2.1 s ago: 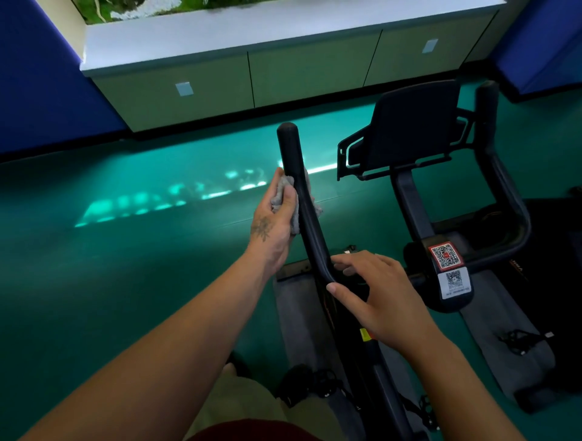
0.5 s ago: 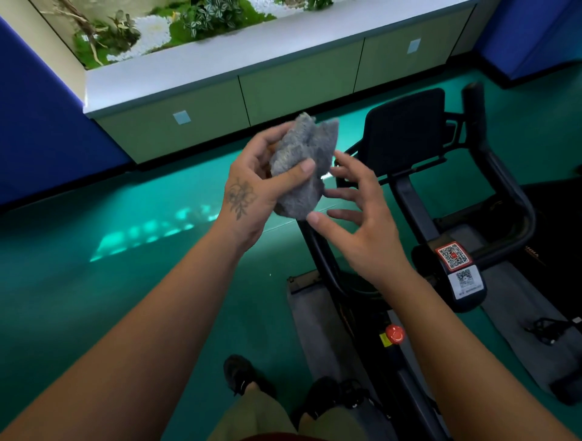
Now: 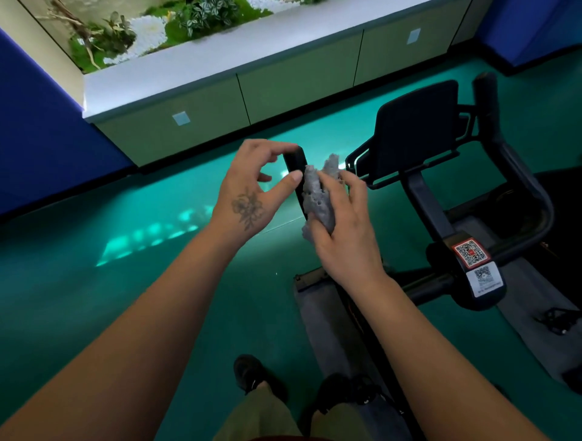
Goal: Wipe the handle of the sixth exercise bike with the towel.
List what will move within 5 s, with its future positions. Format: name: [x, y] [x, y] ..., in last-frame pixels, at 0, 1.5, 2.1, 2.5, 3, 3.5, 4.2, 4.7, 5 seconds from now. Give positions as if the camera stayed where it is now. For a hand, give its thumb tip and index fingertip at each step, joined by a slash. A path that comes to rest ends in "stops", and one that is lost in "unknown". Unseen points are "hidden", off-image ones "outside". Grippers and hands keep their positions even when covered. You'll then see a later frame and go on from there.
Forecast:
small gray towel: [319, 200] [327, 230] [346, 256] [342, 253] [352, 279] [380, 293] [404, 290] [425, 289] [397, 297]
left hand: [295, 171]/[295, 151] [292, 202]/[291, 150] [318, 225]/[302, 171] [324, 235]/[308, 181] [326, 236]/[307, 183] [327, 235]/[306, 186] [349, 262]/[344, 228] [364, 289]/[361, 274] [362, 290]/[361, 276]
right hand: [314, 218]/[320, 172] [320, 238]/[329, 227] [335, 267]/[352, 274] [327, 266]/[346, 264] [337, 293]/[364, 285] [367, 315]/[392, 288] [389, 314]/[414, 277] [416, 296]/[430, 275] [387, 293]/[402, 285]

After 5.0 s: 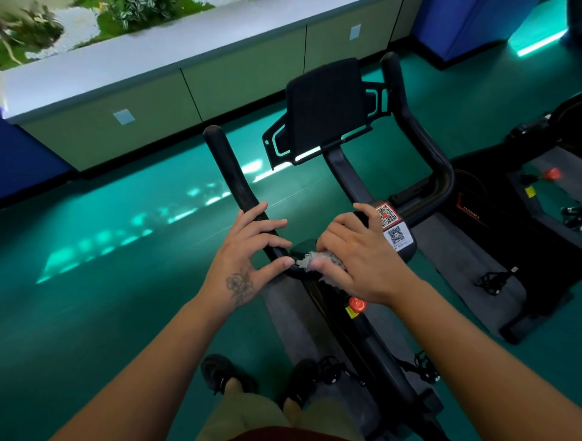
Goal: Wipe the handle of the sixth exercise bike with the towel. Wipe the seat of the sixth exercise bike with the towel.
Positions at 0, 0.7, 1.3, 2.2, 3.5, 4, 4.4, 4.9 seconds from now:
small gray towel: [323, 262] [341, 254] [351, 243] [354, 291] outside outside outside outside
left hand: [290, 259]/[288, 247] [290, 258]/[288, 248] [356, 264]/[348, 237] [352, 251]/[345, 249] outside outside outside outside
right hand: [312, 258]/[328, 252] [336, 247]/[346, 243] [358, 215]/[359, 225] [362, 299]/[387, 283] outside outside outside outside

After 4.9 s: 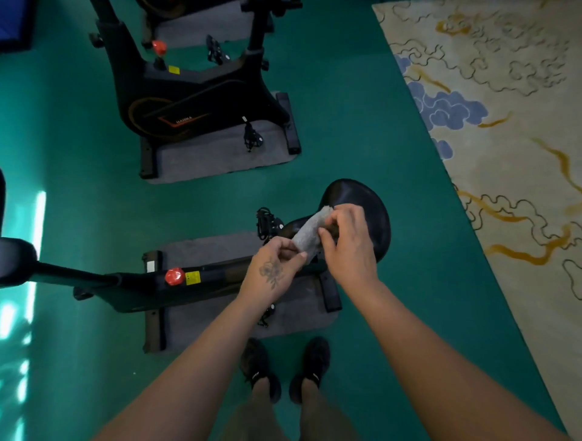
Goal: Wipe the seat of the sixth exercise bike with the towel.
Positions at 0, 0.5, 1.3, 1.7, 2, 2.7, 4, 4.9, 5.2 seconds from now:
small gray towel: [311, 233] [306, 230] [322, 225] [337, 228] [378, 224] [332, 202] [362, 205] [337, 230] [320, 247]
left hand: [307, 253]/[298, 252] [283, 237]/[288, 222] [302, 240]/[294, 219] [302, 240]/[294, 220] [302, 241]/[294, 220] [301, 239]/[293, 219] [336, 224]/[329, 204] [313, 225]/[315, 222] [286, 237]/[284, 223]
right hand: [324, 231]/[333, 224] [296, 239]/[306, 213] [325, 236]/[323, 211] [341, 240]/[338, 220] [385, 230]/[382, 219] [344, 205]/[334, 196] [365, 196]/[371, 202] [357, 225]/[354, 216] [321, 240]/[338, 237]

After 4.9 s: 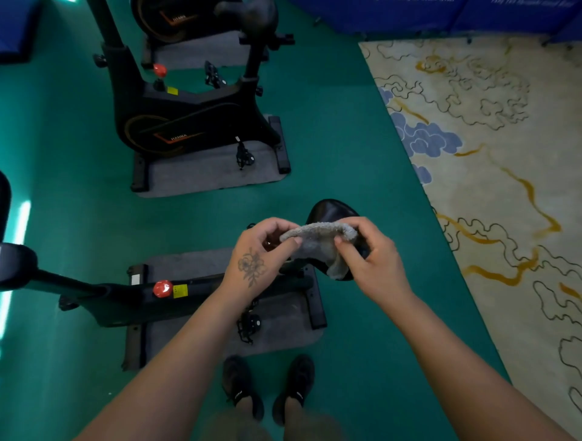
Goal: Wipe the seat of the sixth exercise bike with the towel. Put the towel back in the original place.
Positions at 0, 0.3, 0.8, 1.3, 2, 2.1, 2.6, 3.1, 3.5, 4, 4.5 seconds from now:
small gray towel: [320, 244] [304, 257] [272, 271] [224, 320] outside outside outside outside outside outside outside
left hand: [298, 239]/[301, 236] [274, 248]/[273, 235] [207, 280]/[191, 231] [159, 403]/[95, 348] outside outside unknown
right hand: [337, 239]/[335, 232] [305, 251]/[319, 249] [285, 264]/[289, 260] [238, 301]/[238, 298] outside outside outside outside outside outside outside

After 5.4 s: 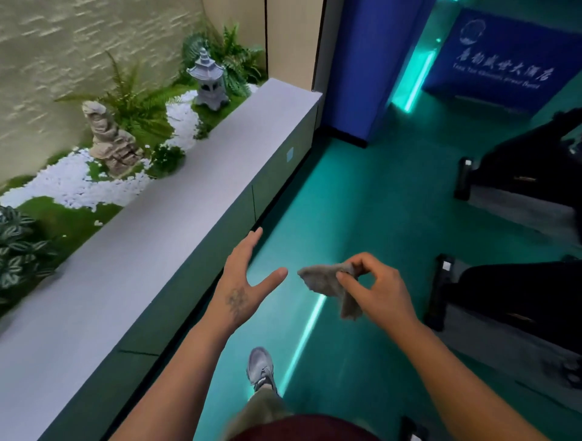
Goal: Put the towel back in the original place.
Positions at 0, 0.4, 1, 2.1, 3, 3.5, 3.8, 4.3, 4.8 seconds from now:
small gray towel: [330, 284] [325, 196] [356, 114] [321, 36] [291, 47] [284, 61] [280, 77] [283, 105] [285, 105]
left hand: [285, 270]/[261, 228] [285, 169]/[269, 135] [328, 94]/[315, 85] [309, 33]/[301, 33] [285, 50]/[283, 54] [279, 66]/[277, 68] [280, 80]/[266, 77] [282, 108]/[274, 107] [286, 108]/[273, 106]
right hand: [341, 277]/[350, 278] [335, 191]/[342, 190] [362, 111]/[366, 108] [327, 35]/[328, 30] [293, 39]/[292, 39] [285, 55]/[285, 52] [288, 77]/[278, 70] [291, 105]/[282, 101] [292, 106]/[284, 102]

